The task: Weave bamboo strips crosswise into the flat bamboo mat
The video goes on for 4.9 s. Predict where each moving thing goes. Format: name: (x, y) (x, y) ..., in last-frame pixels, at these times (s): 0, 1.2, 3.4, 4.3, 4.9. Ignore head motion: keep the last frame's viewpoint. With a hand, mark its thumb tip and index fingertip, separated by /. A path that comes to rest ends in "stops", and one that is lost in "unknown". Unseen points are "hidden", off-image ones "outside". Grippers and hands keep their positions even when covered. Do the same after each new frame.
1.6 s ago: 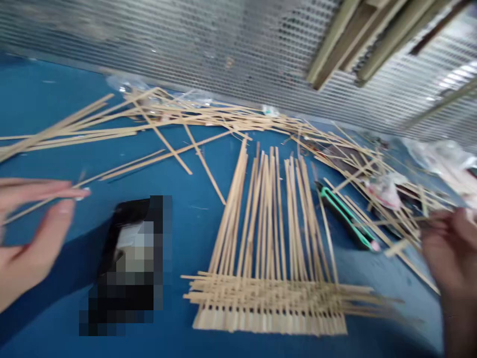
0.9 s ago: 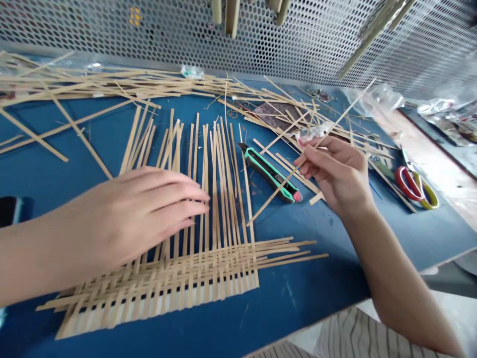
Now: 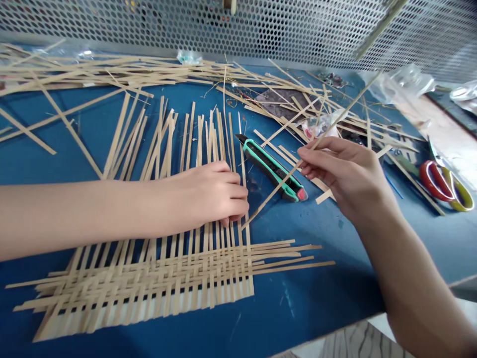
thin bamboo strip: (312, 151) (319, 164) (323, 237) (298, 220) (288, 223)
right hand: (298, 152)/(303, 155) (318, 157)/(326, 155) (295, 231)/(303, 245) (282, 215)/(288, 230) (273, 219)/(278, 233)

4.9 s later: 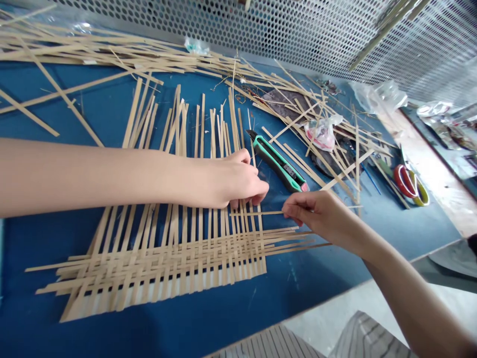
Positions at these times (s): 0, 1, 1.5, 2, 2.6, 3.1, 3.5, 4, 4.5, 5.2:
thin bamboo strip: (295, 211) (298, 218) (296, 217) (291, 215) (285, 212) (284, 209) (284, 208) (281, 209) (275, 209) (276, 210)
left hand: (230, 190)/(249, 207) (238, 198)/(227, 204) (240, 190)/(233, 205) (232, 190)/(230, 202) (225, 191)/(229, 207) (221, 191)/(219, 208) (212, 190)/(211, 212) (207, 192)/(211, 210) (207, 186)/(202, 204) (204, 191)/(199, 199)
right hand: (282, 207)/(286, 220) (282, 215)/(290, 229) (285, 217)/(292, 223) unknown

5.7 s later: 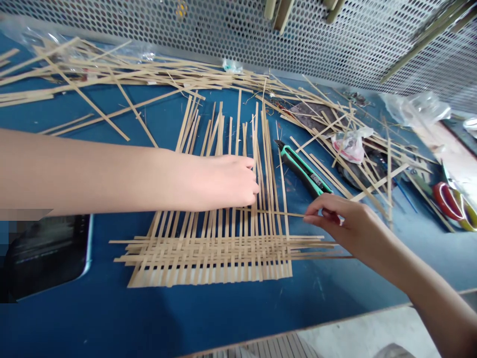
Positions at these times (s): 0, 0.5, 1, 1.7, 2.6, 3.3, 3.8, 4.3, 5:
thin bamboo strip: (304, 217) (300, 214) (295, 213) (294, 213) (291, 211) (288, 209) stops
right hand: (305, 215)/(308, 221) (299, 213)/(304, 220) (292, 211)/(295, 217) (294, 210)/(296, 217) (291, 209)/(297, 215) (286, 207)/(290, 213) (295, 211)/(297, 215) stops

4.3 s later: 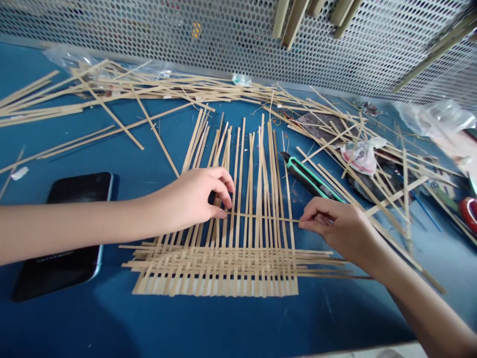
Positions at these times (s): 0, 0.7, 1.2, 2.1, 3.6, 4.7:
left hand: (228, 215)/(227, 211) (229, 220)/(225, 213) (227, 218)/(229, 211) (230, 214)/(230, 211) (213, 212)/(215, 222) (220, 204)/(213, 213)

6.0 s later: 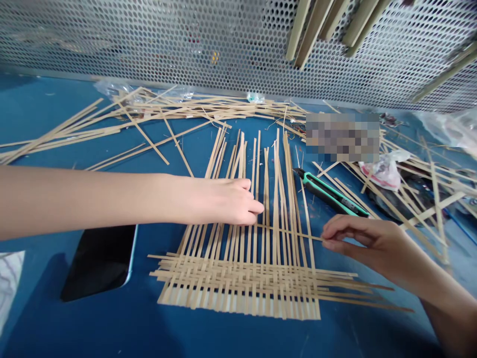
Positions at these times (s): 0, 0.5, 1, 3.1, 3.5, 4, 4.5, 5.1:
left hand: (237, 209)/(234, 223) (240, 207)/(238, 225) (243, 210)/(231, 223) (242, 206)/(234, 212) (235, 202)/(234, 218) (226, 195)/(234, 217) (229, 194)/(236, 215) (218, 206)/(211, 214)
right hand: (323, 246)/(326, 242) (320, 243)/(323, 241) (319, 242)/(322, 241) (322, 236)/(321, 239) (316, 232)/(315, 236) (315, 232)/(314, 237) (311, 240)/(314, 244) (310, 241)/(313, 244)

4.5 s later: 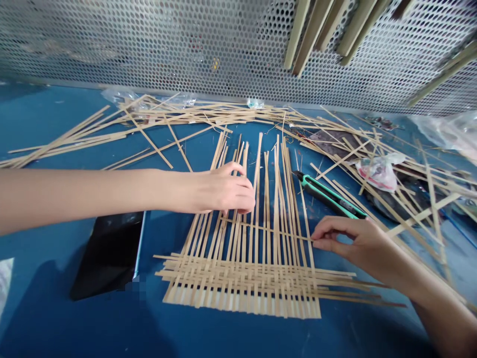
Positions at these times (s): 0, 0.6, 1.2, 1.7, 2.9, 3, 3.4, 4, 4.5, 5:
thin bamboo strip: (297, 237) (295, 236) (296, 236) (295, 235) (293, 232) (293, 233) (291, 232) (289, 231) stops
left hand: (231, 196)/(238, 217) (220, 207)/(214, 215) (224, 205)/(219, 218) (223, 200)/(219, 215) (202, 211)/(209, 220) (204, 208)/(212, 219) (213, 206)/(215, 217) (219, 201)/(216, 219) (213, 199)/(215, 218) (213, 199)/(215, 218)
right hand: (310, 240)/(313, 244) (309, 241)/(313, 244) (309, 242)/(313, 244) (311, 242)/(314, 245) (324, 242)/(322, 243) (323, 243)/(321, 244) (319, 239)/(318, 241) (312, 234)/(313, 237) (321, 238)/(321, 239) (317, 234)/(319, 235)

